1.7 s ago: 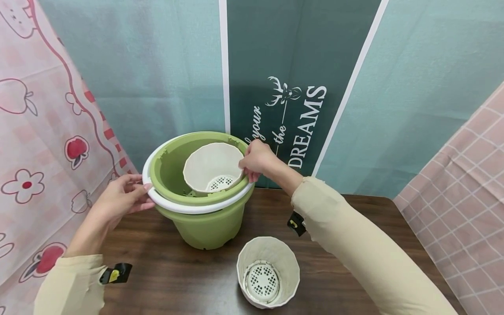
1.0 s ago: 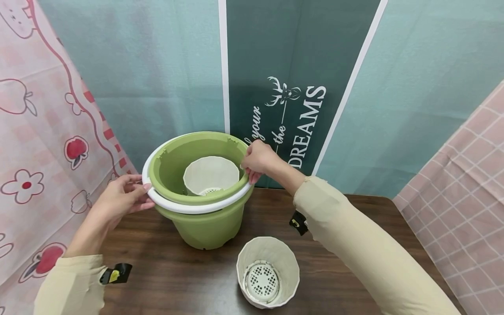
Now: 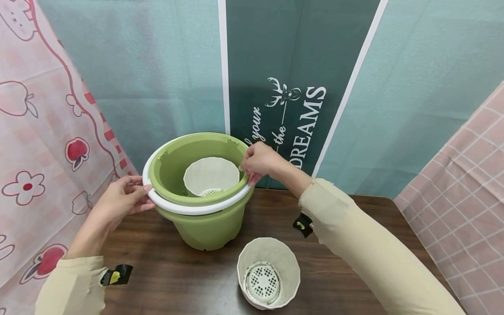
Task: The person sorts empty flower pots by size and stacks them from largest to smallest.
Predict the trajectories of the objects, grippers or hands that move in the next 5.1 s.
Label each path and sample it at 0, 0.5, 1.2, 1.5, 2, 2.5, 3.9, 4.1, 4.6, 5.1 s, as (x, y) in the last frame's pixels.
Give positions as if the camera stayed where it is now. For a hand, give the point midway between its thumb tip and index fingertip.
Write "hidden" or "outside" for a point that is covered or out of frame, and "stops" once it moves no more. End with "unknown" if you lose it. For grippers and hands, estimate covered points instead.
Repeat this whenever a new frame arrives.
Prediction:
right hand: (246, 170) (247, 168) (260, 174) (265, 184) (271, 211) (280, 234) (287, 250) stops

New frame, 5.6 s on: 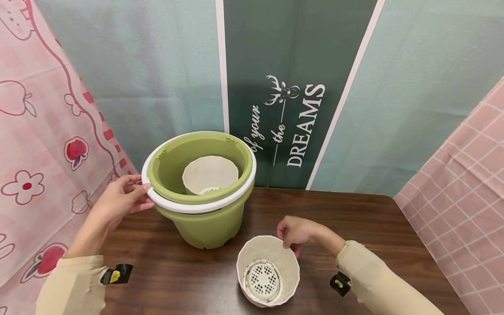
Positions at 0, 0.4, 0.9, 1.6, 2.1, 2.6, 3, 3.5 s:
small cream faceted flower pot: (269, 271) (269, 271) (270, 268) (275, 250) (278, 234) (284, 217) (287, 209) (286, 193)
right hand: (289, 250) (290, 250) (295, 248) (302, 230) (307, 215) (316, 201) (321, 193) (322, 175)

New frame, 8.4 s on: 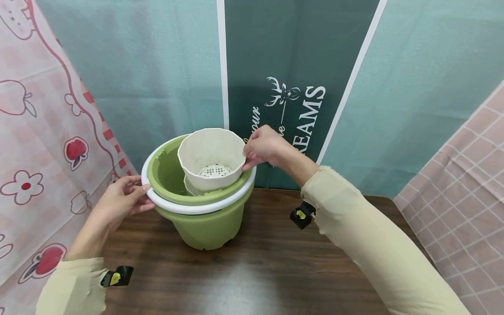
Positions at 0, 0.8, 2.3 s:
right hand: (246, 153) (247, 162) (246, 166)

